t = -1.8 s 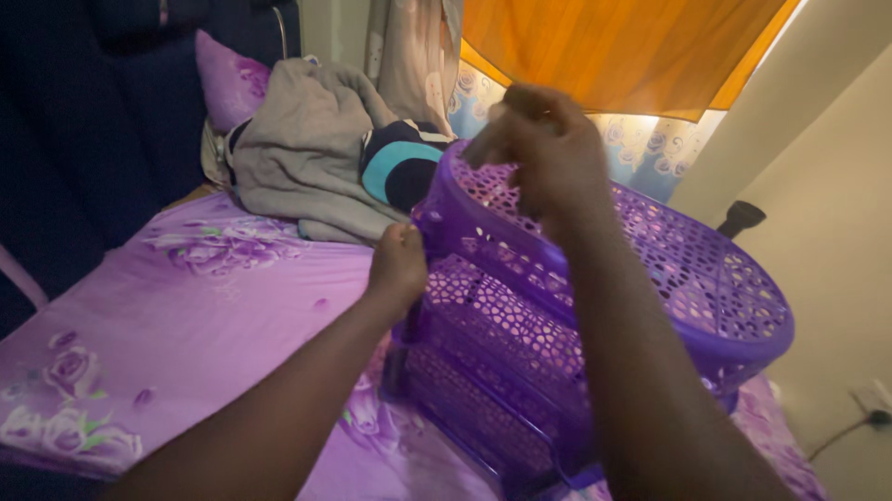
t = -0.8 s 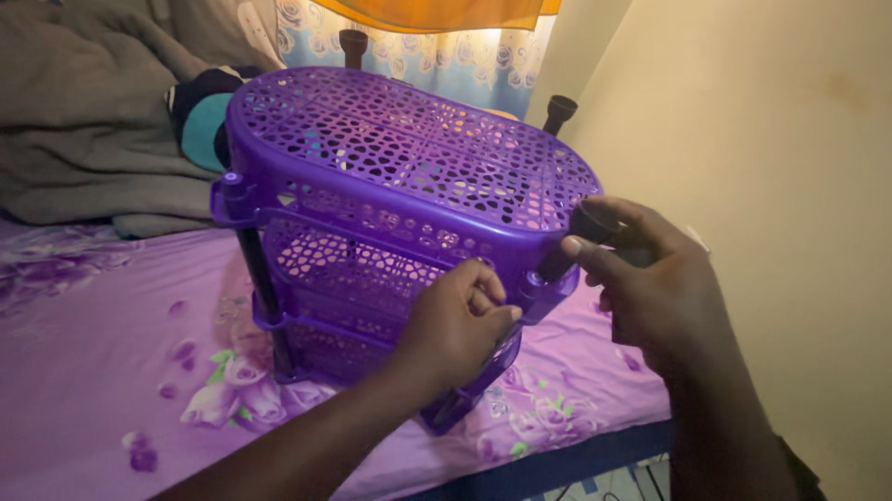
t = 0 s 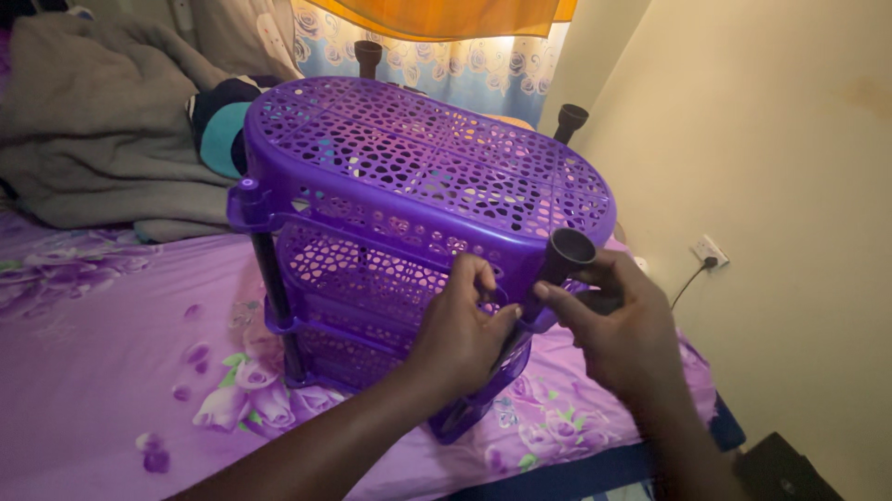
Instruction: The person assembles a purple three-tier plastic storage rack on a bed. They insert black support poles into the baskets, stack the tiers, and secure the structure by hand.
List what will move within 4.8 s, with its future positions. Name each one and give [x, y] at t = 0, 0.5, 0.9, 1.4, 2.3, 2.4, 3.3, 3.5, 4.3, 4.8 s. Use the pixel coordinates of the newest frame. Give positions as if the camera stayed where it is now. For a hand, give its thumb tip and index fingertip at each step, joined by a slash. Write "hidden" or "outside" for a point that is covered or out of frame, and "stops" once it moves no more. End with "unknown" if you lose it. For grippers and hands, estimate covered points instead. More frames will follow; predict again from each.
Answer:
purple three-tier plastic rack: [415, 257] [405, 258] [384, 285] [393, 279] [387, 268] [387, 267] [406, 254] [426, 233] [422, 250] [423, 252]
black flared plastic foot: [560, 267] [550, 261] [550, 261] [550, 261] [550, 261] [550, 261] [576, 232] [619, 192] [517, 69] [460, 83]
black flared plastic foot: [599, 303] [665, 346] hidden outside outside outside [174, 158] [261, 170] [528, 218] [418, 216]
black flared plastic foot: [368, 58] [368, 58] [368, 58] [368, 58] [368, 58] [368, 58] [353, 44] [332, 26] [312, 166] [377, 199]
black flared plastic foot: [569, 124] [569, 124] [569, 124] [569, 124] [569, 124] [569, 124] [556, 93] [540, 57] [372, 53] [378, 64]
left hand: [516, 310]/[489, 282] [499, 312]/[481, 275] [237, 183]/[236, 185] [228, 182]/[250, 190] [221, 175]/[252, 185] [214, 173]/[249, 179] [252, 199]/[268, 188] [238, 206]/[260, 196] [280, 197]/[289, 186] [332, 230]/[339, 215]
right hand: [541, 295]/[563, 267] [633, 318]/[656, 280] [310, 246]/[325, 189] [217, 136]/[211, 74] [220, 170]/[174, 111] [219, 171]/[194, 117] [536, 185]/[487, 186] [572, 155]/[539, 158] [531, 94]/[510, 123] [555, 79]/[577, 99]

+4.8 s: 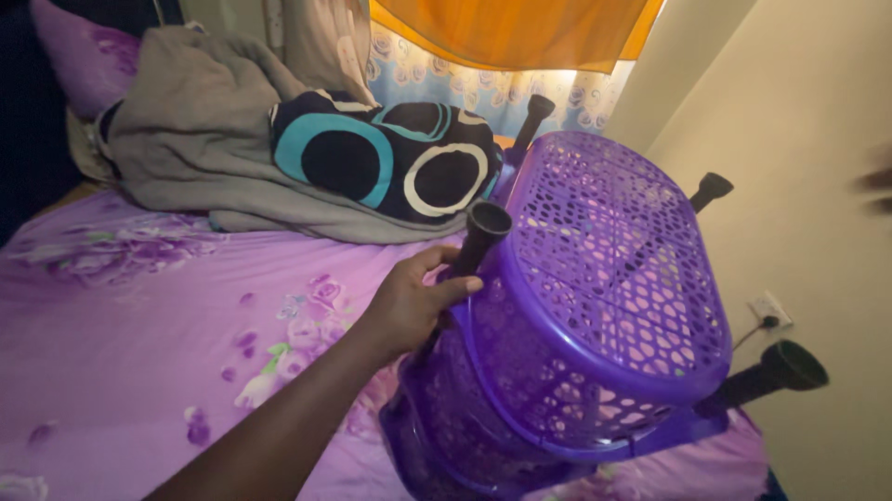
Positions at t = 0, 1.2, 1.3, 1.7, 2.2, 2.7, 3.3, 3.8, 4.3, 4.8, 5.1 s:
purple three-tier plastic rack: [571, 327] [542, 353] [542, 352] [558, 341] [566, 321] [570, 313] [571, 313] [567, 311] [562, 324] [552, 337] [546, 338]
black flared plastic foot: [707, 193] [702, 212] stops
black flared plastic foot: [767, 376] [804, 412] stops
black flared plastic foot: [478, 239] [526, 219] [557, 208] [642, 127] hidden hidden [625, 127] [624, 126] [617, 99] [643, 149] hidden
black flared plastic foot: [532, 122] [536, 127] [536, 127] [536, 127] [536, 127] [540, 129] [541, 124] [544, 122] [541, 56] [497, 99] [500, 204]
left hand: [476, 283]/[475, 265] [491, 299]/[491, 281] [490, 298]/[490, 281] [491, 300]/[487, 285] [485, 307]/[486, 280] [490, 310]/[490, 278] [487, 305]/[487, 273] [483, 301]/[484, 273] [482, 304]/[485, 280] [481, 306]/[485, 268] [480, 294]/[489, 270]
right hand: [731, 175]/[734, 192] [541, 206]/[554, 186] [584, 200]/[576, 187] [658, 76]/[645, 90] [546, 111]/[579, 139] [542, 118]/[569, 133] [556, 109]/[556, 86] [556, 110]/[556, 100] [572, 65]/[557, 42] [543, 83]/[545, 57] [529, 196]/[519, 157]

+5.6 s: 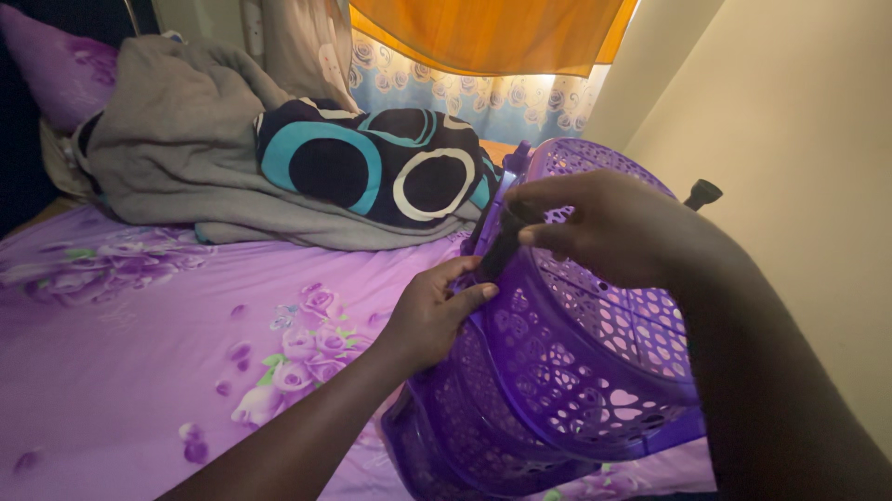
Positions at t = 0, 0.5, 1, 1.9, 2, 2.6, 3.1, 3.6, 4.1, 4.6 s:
purple three-tier plastic rack: [551, 327] [558, 333] [555, 331] [556, 334] [555, 334] [554, 333] [563, 315] [562, 294] [576, 283] [576, 285]
black flared plastic foot: hidden hidden hidden hidden hidden hidden [577, 93] [551, 112] [539, 118] [526, 130]
left hand: [491, 289]/[499, 269] [495, 294]/[492, 274] [493, 295]/[491, 267] [493, 298]/[492, 275] [492, 297]/[490, 276] [488, 295]/[489, 273] [489, 295]/[486, 270] [483, 288]/[481, 268] [488, 289]/[483, 271] [487, 287]/[486, 274]
right hand: [515, 238]/[501, 211] [501, 258]/[496, 222] [504, 251]/[498, 216] [504, 243]/[496, 224] [501, 254]/[506, 234] [486, 246]/[492, 234] [601, 95]/[578, 88] [584, 120]/[560, 119] [553, 112]/[542, 95] [530, 127]/[528, 125]

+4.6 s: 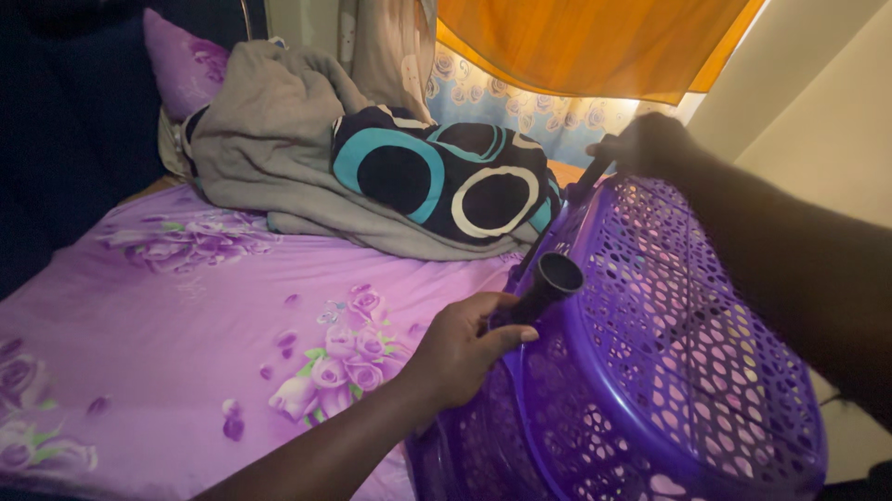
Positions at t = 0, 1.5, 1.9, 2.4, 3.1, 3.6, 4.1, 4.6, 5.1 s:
purple three-tier plastic rack: [634, 355] [623, 398] [623, 412] [631, 415] [625, 384] [640, 356] [649, 354] [643, 375] [615, 391]
black flared plastic foot: outside outside outside outside [705, 156] [615, 137] [598, 165] [616, 161] [616, 161]
black flared plastic foot: [596, 167] outside outside outside [769, 212] [681, 159] [668, 171] [695, 194] outside
left hand: [532, 338]/[533, 321] [521, 340]/[520, 320] [521, 344]/[522, 322] [521, 340]/[526, 318] [512, 331]/[515, 309] [521, 331]/[523, 306] [527, 333]/[527, 309] [516, 332]/[514, 316] [497, 323]/[502, 306]
right hand: [602, 165]/[600, 162] outside outside outside [735, 140]/[718, 121] [627, 120]/[624, 113] [637, 166]/[605, 155] [643, 176]/[639, 158] outside

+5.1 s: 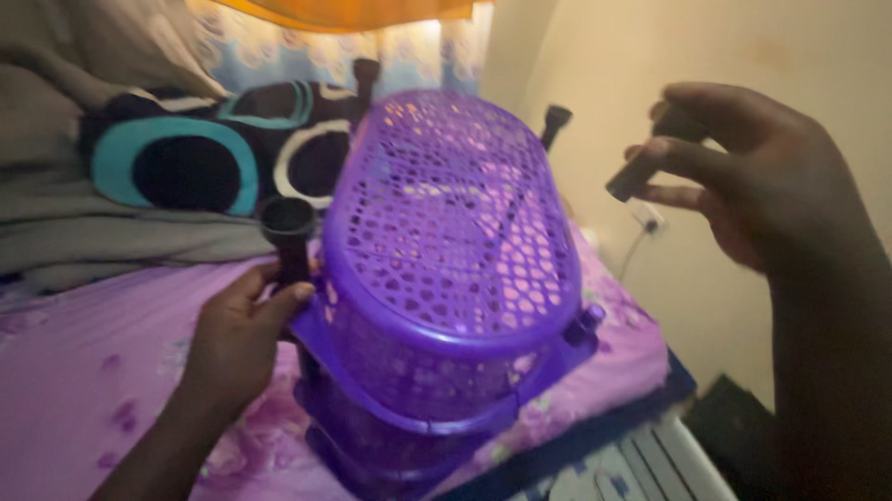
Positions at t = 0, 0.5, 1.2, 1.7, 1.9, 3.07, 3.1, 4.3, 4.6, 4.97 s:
purple three-tier plastic rack: [439, 299] [435, 296] [436, 299] [440, 300] [448, 302] [483, 278] [487, 278] [571, 219] [516, 191] [473, 166]
black flared plastic foot: [552, 127] [552, 127] [552, 127] [552, 127] [552, 127] [624, 115] [623, 110] hidden hidden hidden
black flared plastic foot: [365, 81] [365, 81] [365, 81] [365, 81] [365, 81] [480, 40] [481, 36] hidden hidden hidden
black flared plastic foot: [649, 157] [691, 281] [605, 298] [610, 301] [611, 296] [694, 170] [694, 166] hidden hidden hidden
black flared plastic foot: [290, 238] [290, 238] [290, 238] [290, 238] [290, 238] [466, 39] [470, 33] hidden hidden hidden
left hand: [306, 289]/[312, 269] [304, 287]/[310, 271] [298, 290]/[307, 270] [302, 293]/[311, 273] [303, 287]/[312, 264] [392, 322]/[399, 328] [400, 320]/[408, 320] [374, 258]/[380, 277] [281, 183]/[288, 197] [272, 197]/[295, 251]
right hand: [654, 143]/[659, 108] [699, 290]/[724, 236] [610, 315]/[616, 248] [588, 318]/[644, 280] [606, 376]/[642, 395] [573, 231]/[554, 235] [575, 226]/[555, 232] [551, 233]/[593, 155] [612, 182]/[639, 160] [629, 169]/[610, 175]

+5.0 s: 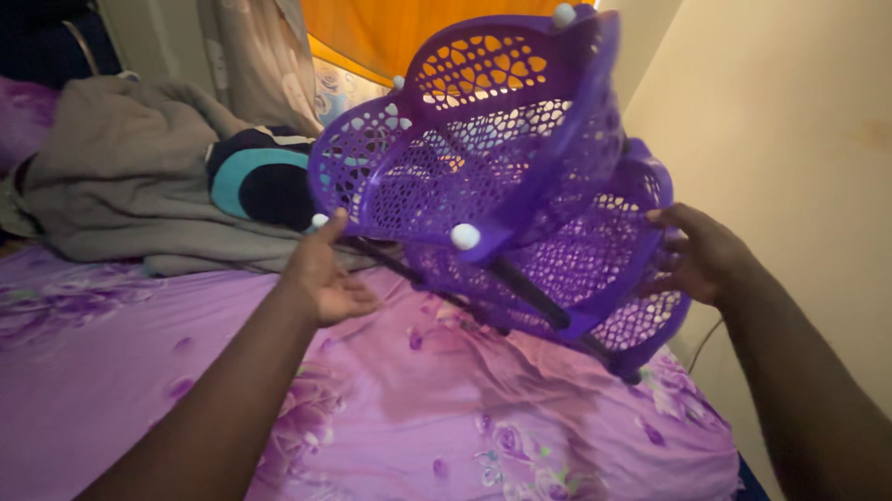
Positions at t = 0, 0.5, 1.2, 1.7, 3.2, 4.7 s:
purple three-tier plastic rack: [509, 202] [496, 221] [462, 223] [455, 244] [444, 279] [448, 279]
left hand: [342, 210]/[354, 260] [431, 172]/[446, 176] [456, 182]/[456, 181] [449, 198]/[454, 213] [370, 276]/[354, 255] [369, 292]/[359, 280]
right hand: [658, 215]/[645, 222] [640, 232]/[605, 243] [554, 195]/[487, 236] [532, 208]/[497, 219] [347, 245]/[340, 197] [344, 246]/[339, 211]

